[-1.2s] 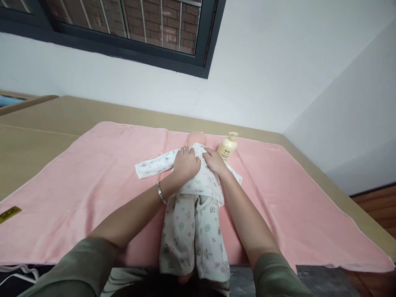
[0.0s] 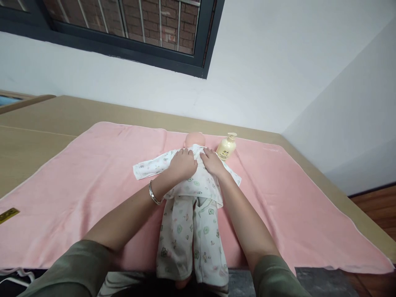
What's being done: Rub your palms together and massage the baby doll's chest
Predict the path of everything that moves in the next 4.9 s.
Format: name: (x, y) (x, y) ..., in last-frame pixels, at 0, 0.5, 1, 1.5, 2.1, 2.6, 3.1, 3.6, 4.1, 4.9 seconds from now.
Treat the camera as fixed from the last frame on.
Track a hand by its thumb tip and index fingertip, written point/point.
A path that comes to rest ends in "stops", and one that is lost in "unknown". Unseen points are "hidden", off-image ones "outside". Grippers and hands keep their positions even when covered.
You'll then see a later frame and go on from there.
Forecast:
left hand: (194, 159)/(191, 155) (192, 154)/(190, 150) (193, 156)/(190, 153) (193, 157)/(191, 151) (193, 156)/(188, 151) (187, 151)/(188, 150) (188, 165)/(184, 172) (191, 191)/(194, 190) (190, 193)/(196, 191) (200, 186)/(204, 193)
right hand: (201, 152)/(200, 151) (199, 155)/(199, 150) (197, 154)/(200, 147) (199, 155)/(199, 150) (198, 155)/(199, 150) (194, 154)/(194, 145) (196, 153)/(194, 144) (198, 155)/(197, 142) (206, 151)/(208, 131) (218, 144)/(227, 121)

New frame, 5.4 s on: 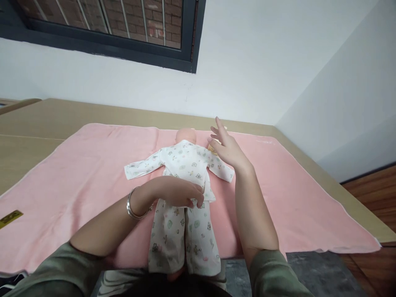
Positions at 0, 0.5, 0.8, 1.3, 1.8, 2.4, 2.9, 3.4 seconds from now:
left hand: (190, 202)/(198, 211) (216, 135)/(224, 141) (200, 118)/(212, 124) (194, 124)/(203, 125) (178, 116)/(196, 111) (219, 215)/(232, 141) (126, 146)/(146, 115) (200, 180)/(210, 150)
right hand: (209, 137)/(216, 114) (227, 133)/(228, 117) (216, 140)/(217, 124) (220, 135)/(216, 127) (182, 132)/(187, 112) (238, 156)/(230, 100) (119, 267)/(148, 162) (229, 193)/(238, 114)

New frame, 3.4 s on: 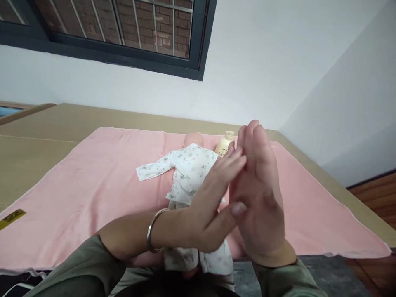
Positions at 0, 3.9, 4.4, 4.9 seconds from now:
left hand: (227, 179)/(231, 153) (188, 152)/(189, 145) stops
right hand: (261, 187)/(263, 123) (191, 157)/(183, 158) (191, 157)/(191, 147) (194, 155)/(197, 147)

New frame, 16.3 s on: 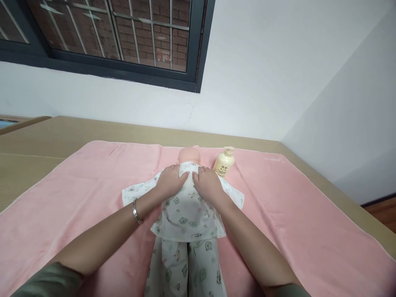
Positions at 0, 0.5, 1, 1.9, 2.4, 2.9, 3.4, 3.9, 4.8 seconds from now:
left hand: (186, 171)/(182, 172) (186, 171)/(182, 172) (185, 172)/(183, 171) (187, 173)/(184, 172) (186, 170)/(183, 173) (185, 174)/(185, 171) (186, 171)/(183, 171) (186, 171)/(183, 171) (185, 171)/(184, 164)

